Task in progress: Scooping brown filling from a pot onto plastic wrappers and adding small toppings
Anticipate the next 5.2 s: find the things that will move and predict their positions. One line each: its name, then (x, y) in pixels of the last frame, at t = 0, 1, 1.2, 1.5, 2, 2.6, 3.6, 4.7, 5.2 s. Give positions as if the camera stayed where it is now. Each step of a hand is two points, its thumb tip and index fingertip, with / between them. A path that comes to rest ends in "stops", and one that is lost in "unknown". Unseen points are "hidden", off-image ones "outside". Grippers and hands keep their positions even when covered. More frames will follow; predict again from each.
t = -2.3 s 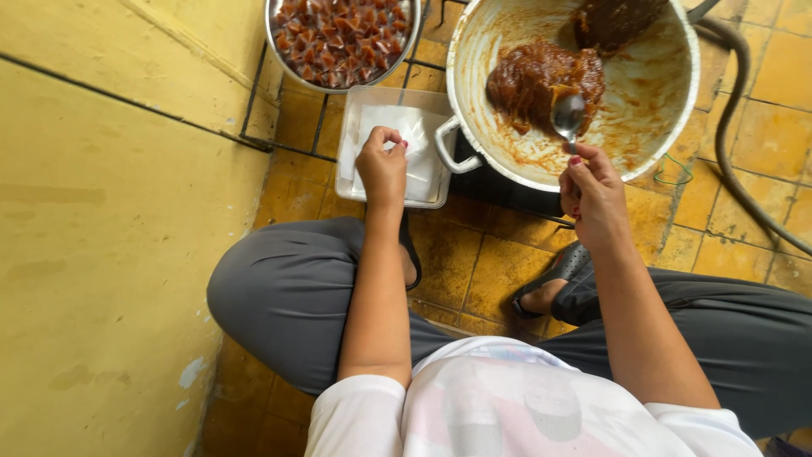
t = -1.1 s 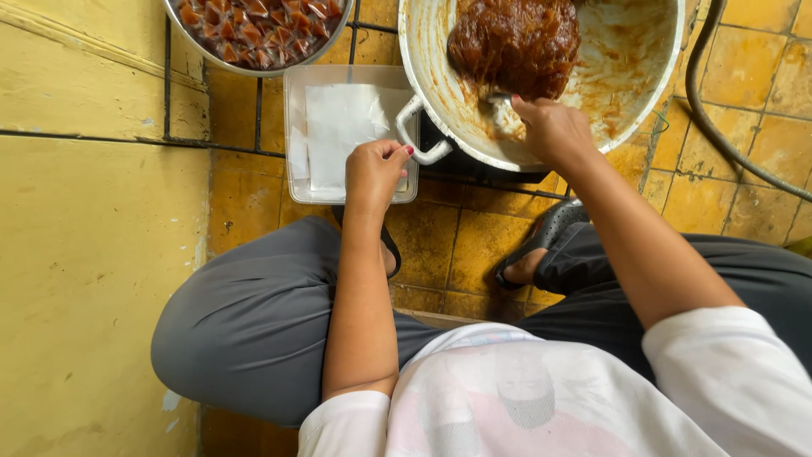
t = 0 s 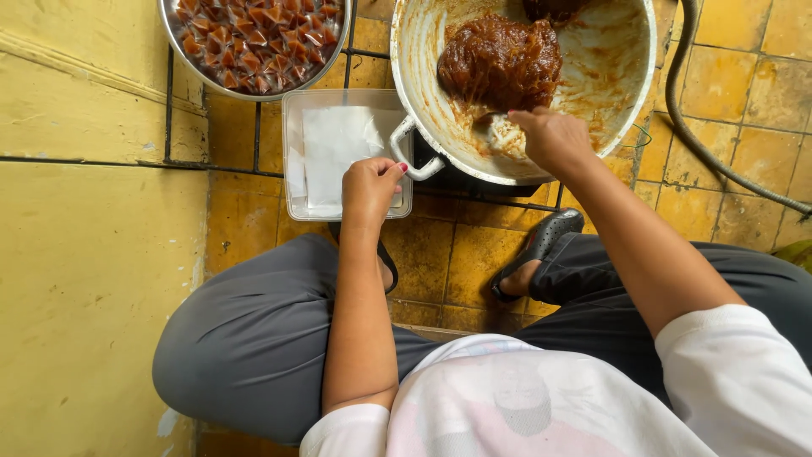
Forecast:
metal spoon: (500, 121) (499, 113) (497, 113) (494, 114) (495, 116) (494, 131) (535, 128) (565, 278) (574, 270)
clear plastic wrapper: (403, 165) (404, 165) (402, 164) (403, 166) (402, 168) (401, 165) (391, 159) (519, 239) (518, 230)
small dollop of brown filling: hidden hidden hidden hidden hidden hidden (497, 103) (520, 212) (516, 217)
left hand: (402, 168)/(404, 174) (403, 169)/(406, 174) (401, 167)/(404, 173) (402, 168)/(404, 175) (401, 170)/(404, 175) (399, 167)/(402, 173) (393, 170)/(401, 146) (516, 257)/(480, 170) (517, 247)/(485, 172)
right hand: (533, 121)/(509, 114) (522, 129)/(513, 123) (515, 131)/(510, 125) (513, 131)/(506, 123) (522, 133)/(510, 131) (521, 151)/(503, 139) (561, 161)/(542, 127) (567, 250)/(575, 238) (571, 245)/(576, 225)

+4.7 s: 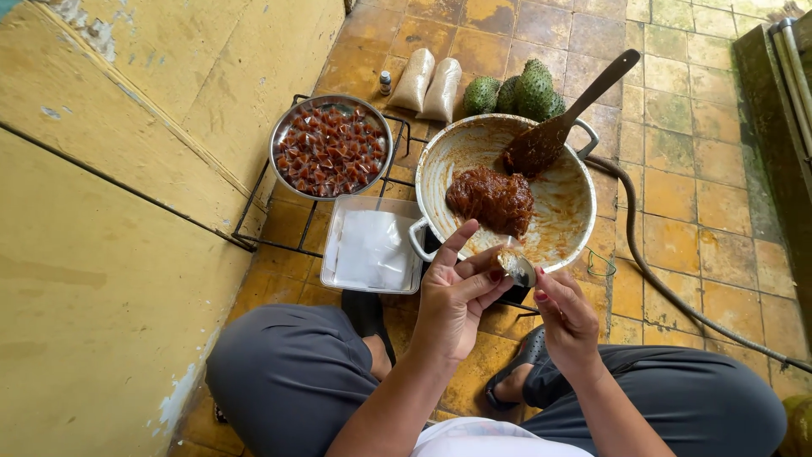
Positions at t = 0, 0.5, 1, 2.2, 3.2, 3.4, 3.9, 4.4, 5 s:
metal spoon: (525, 274) (531, 274) (538, 258) (537, 247) stops
clear plastic wrapper: (500, 267) (500, 267) (496, 255) (509, 265) (522, 287) (542, 293) (540, 315) (540, 313) (531, 300)
small dollop of brown filling: (502, 264) (500, 264) (497, 253) (510, 265) (524, 282) (539, 289) (540, 315) (534, 306) (527, 296)
left hand: (497, 274)/(476, 225) (499, 275)/(479, 231) (494, 264)/(475, 227) (490, 255)/(492, 252) (528, 299)/(528, 274) (534, 305)/(533, 276) (532, 323)/(535, 299) (541, 329)/(543, 302) (520, 298)/(524, 293)
right hand: (538, 298)/(538, 277) (541, 295)/(540, 273) (549, 285)/(549, 262) (529, 274)/(519, 256) (547, 296)/(549, 293) (562, 302)/(570, 289) (570, 322)/(511, 253) (547, 306)/(521, 253) (544, 301)/(538, 304)

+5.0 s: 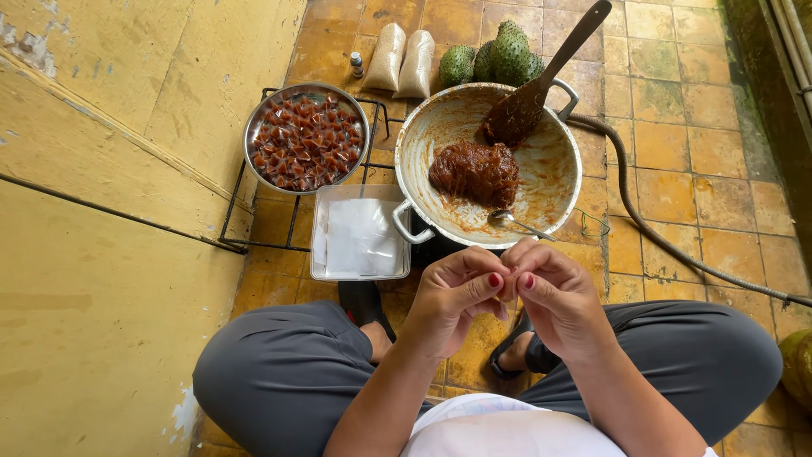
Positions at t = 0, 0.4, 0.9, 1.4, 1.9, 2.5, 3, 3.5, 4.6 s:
clear plastic wrapper: (510, 278) (502, 273) (499, 258) (512, 265) (512, 268) (509, 265) (505, 263) (494, 261) (498, 253)
left hand: (498, 277)/(503, 271) (490, 255)/(495, 253) (487, 257)/(488, 248) (505, 276)/(507, 261) (505, 277)/(509, 267) (503, 276)/(498, 268) (505, 280)/(497, 275) (464, 257)/(484, 254) (490, 251)/(495, 244)
right hand: (521, 278)/(516, 281) (524, 268)/(521, 240) (511, 266)/(508, 245) (524, 280)/(518, 266) (517, 278)/(516, 272) (520, 273)/(524, 268) (515, 277)/(514, 271) (512, 259)/(509, 252) (509, 251)/(502, 243)

